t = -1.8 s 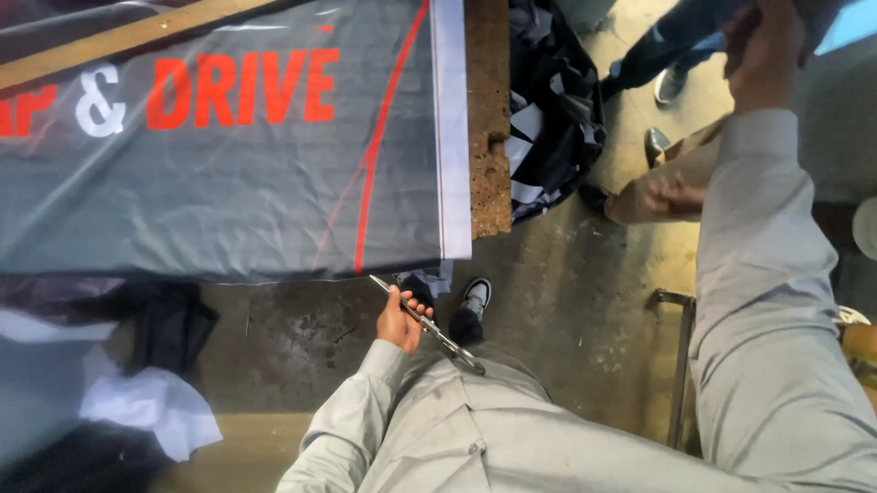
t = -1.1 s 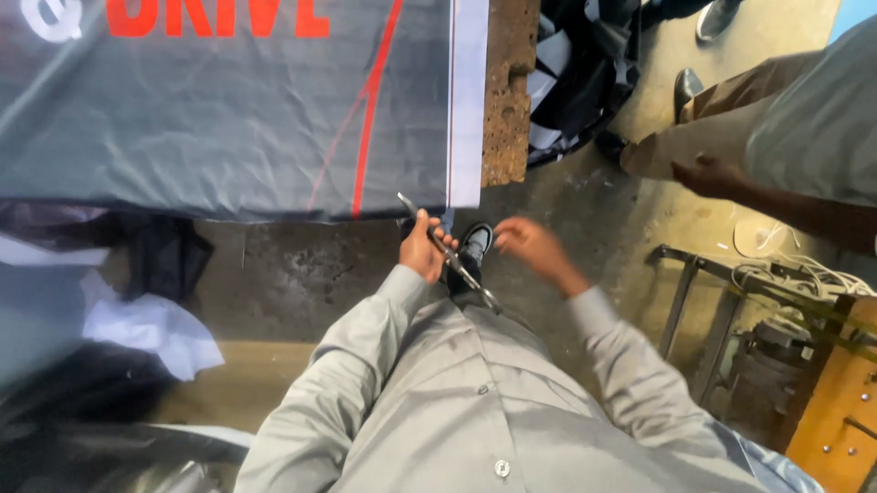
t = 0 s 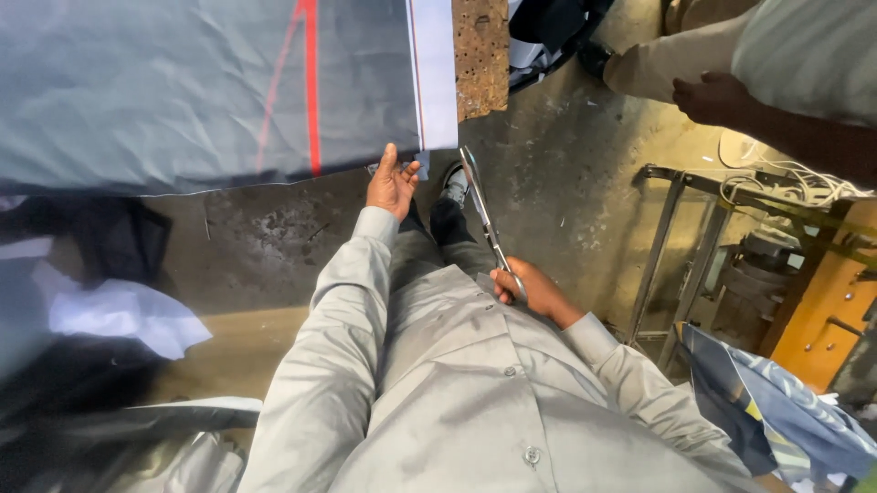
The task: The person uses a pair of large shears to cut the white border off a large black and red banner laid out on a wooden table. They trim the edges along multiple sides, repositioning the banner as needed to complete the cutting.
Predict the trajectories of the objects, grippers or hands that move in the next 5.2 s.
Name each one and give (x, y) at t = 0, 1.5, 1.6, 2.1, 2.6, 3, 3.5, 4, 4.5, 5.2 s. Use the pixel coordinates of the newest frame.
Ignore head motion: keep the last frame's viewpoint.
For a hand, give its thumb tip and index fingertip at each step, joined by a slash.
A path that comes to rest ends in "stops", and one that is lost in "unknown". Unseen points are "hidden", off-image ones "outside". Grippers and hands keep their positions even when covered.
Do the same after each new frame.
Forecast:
large metal shears: (489, 233) (433, 210) (432, 207) (426, 180) (422, 177) (421, 175) (418, 173) (413, 147) (411, 141) (408, 109)
black and red banner: (226, 89) (198, 117) (195, 115) (182, 108) (195, 95) (206, 105) stops
left hand: (391, 148)/(399, 150) (407, 169)/(412, 173) (408, 170)/(413, 175) (409, 166)/(413, 171) (406, 166)/(411, 174) (407, 172)/(411, 181) (404, 175)/(408, 184) stops
right hand: (493, 272)/(497, 283) (430, 256)/(430, 254) (429, 253)/(429, 252) (416, 225)/(420, 228) (414, 222)/(419, 230) (413, 221)/(418, 232) (410, 220)/(415, 229) (403, 188)/(408, 196) (404, 185)/(409, 196) (401, 151)/(406, 165)

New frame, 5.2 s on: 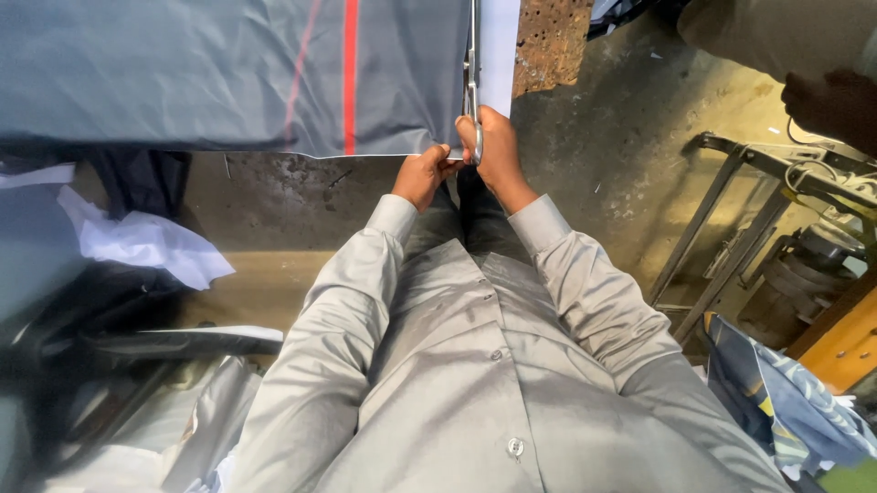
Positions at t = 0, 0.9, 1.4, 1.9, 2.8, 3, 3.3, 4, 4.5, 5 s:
large metal shears: (471, 71) (471, 24) outside outside outside outside outside outside outside outside
black and red banner: (247, 74) (242, 67) (238, 60) (236, 64) (234, 33) stops
left hand: (451, 146)/(453, 152) (445, 151)/(440, 164) (441, 151)/(439, 163) (442, 154)/(439, 163) (472, 154)/(469, 173) (468, 66)/(454, 36) (488, 82)/(483, 23) (491, 83)/(484, 34) stops
right hand: (458, 122)/(462, 138) (466, 87)/(469, 98) (459, 38)/(469, 47) (460, 30)/(467, 41) (488, 46)/(493, 53) (497, 44)/(500, 57) (472, 14)/(482, 23) outside outside outside

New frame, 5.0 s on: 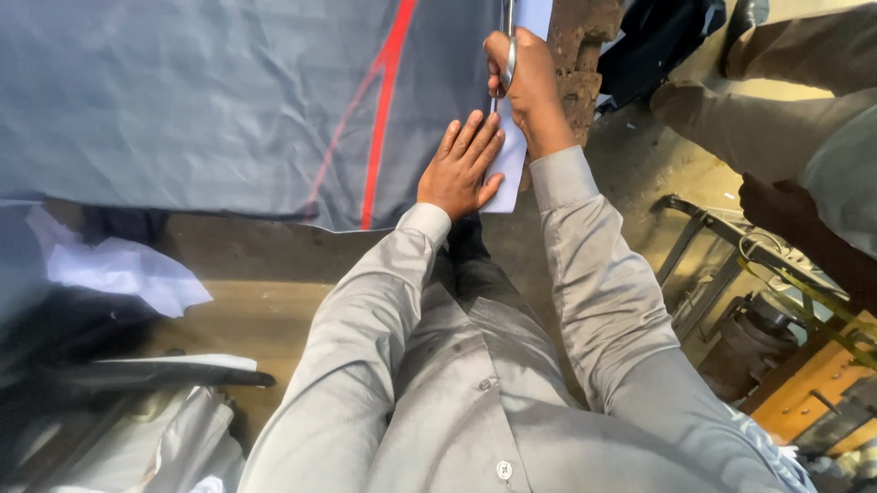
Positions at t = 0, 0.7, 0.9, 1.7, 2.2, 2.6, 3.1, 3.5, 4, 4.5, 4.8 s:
large metal shears: (510, 22) outside outside outside outside outside outside outside outside (546, 157) (540, 186)
right hand: (490, 48)/(499, 60) (490, 41)/(502, 53) (491, 39)/(504, 51) outside outside outside outside outside outside (525, 194)/(532, 200) (500, 222)/(495, 220)

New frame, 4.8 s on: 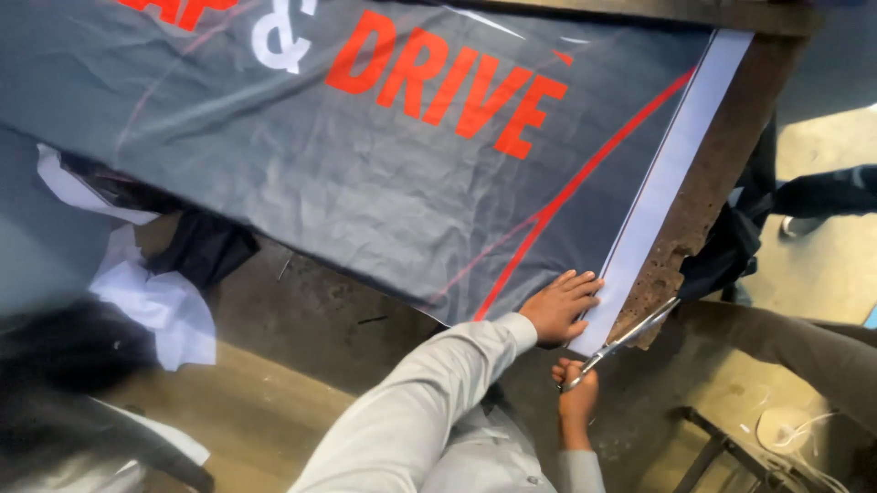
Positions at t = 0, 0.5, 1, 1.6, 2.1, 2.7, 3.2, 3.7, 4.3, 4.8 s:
large metal shears: (614, 345) (577, 421) (514, 411) (513, 340) (510, 345) (487, 422) (464, 484) (452, 475) (419, 448) (391, 401)
black and red banner: (356, 123) (356, 123) (356, 123) (314, 82) (308, 84) (303, 161) (305, 205) (300, 201) (377, 131) (377, 131)
long wooden stick: (548, 4) (548, 4) (548, 4) (548, 4) (548, 4) (548, 4) (548, 4) (548, 4) (548, 4) (315, 167)
left hand: (587, 324)/(599, 300) (418, 331)/(424, 330) (284, 314)/(293, 326) (148, 162)/(171, 183) (154, 166)/(160, 178) (143, 269)/(145, 274) (136, 353)/(140, 357) (158, 354)/(152, 336) (219, 251)/(201, 219) (260, 176)/(268, 142)
right hand: (572, 366)/(566, 362) (543, 424)/(540, 424) (488, 407)/(485, 402) (501, 318)/(501, 315) (494, 324)/(498, 331) (470, 400)/(475, 402) (446, 462)/(450, 464) (429, 465)/(428, 463) (395, 449)/(394, 448) (363, 409)/(362, 409)

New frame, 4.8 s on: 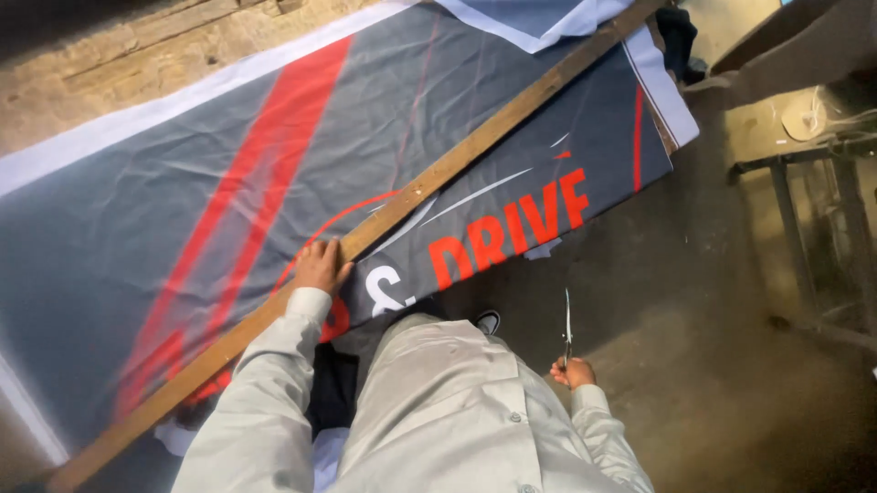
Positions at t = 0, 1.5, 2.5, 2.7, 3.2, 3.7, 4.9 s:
large metal shears: (567, 337) (567, 309) (608, 341) (629, 347) (714, 260) (702, 185) (677, 109)
long wooden stick: (377, 226) outside outside outside hidden hidden hidden
left hand: (352, 265)/(337, 237) (280, 38)/(266, 3) (451, 248)/(443, 227) (489, 246)/(478, 225) (503, 230)/(484, 217) (536, 185)/(501, 173) (549, 177)/(507, 162)
right hand: (556, 360)/(554, 362) (560, 343)/(555, 345) (593, 360)/(600, 380) (617, 367)/(620, 386) (716, 297)/(714, 299) (711, 221)/(715, 226) (678, 139)/(689, 150)

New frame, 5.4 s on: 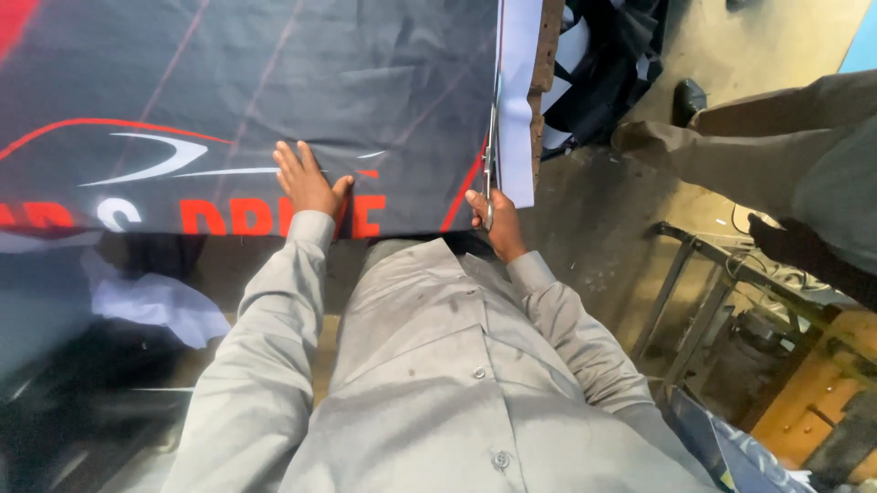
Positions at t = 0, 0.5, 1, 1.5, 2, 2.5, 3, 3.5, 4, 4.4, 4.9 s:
large metal shears: (489, 162) (491, 153) (493, 157) (495, 153) (496, 132) (496, 127) (495, 104) (493, 96) (495, 76) (496, 72) (497, 42)
left hand: (351, 182)/(300, 143) (352, 183)/(300, 144) (422, 176)/(412, 136) (490, 203)/(495, 169) (491, 203)/(495, 173) (490, 204)/(499, 170) (490, 206)/(499, 174) (489, 207)/(497, 177) (490, 201)/(499, 169) (490, 201)/(502, 166) (490, 198)/(503, 160)
right hand: (467, 190)/(476, 204) (471, 191)/(477, 201) (476, 195)/(479, 203) (482, 197)/(483, 204) (484, 178)/(486, 184) (484, 172)/(488, 180) (479, 146)/(482, 157) (477, 139)/(481, 150) (480, 120)/(483, 132) (483, 115)/(487, 125) (481, 90)/(485, 102)

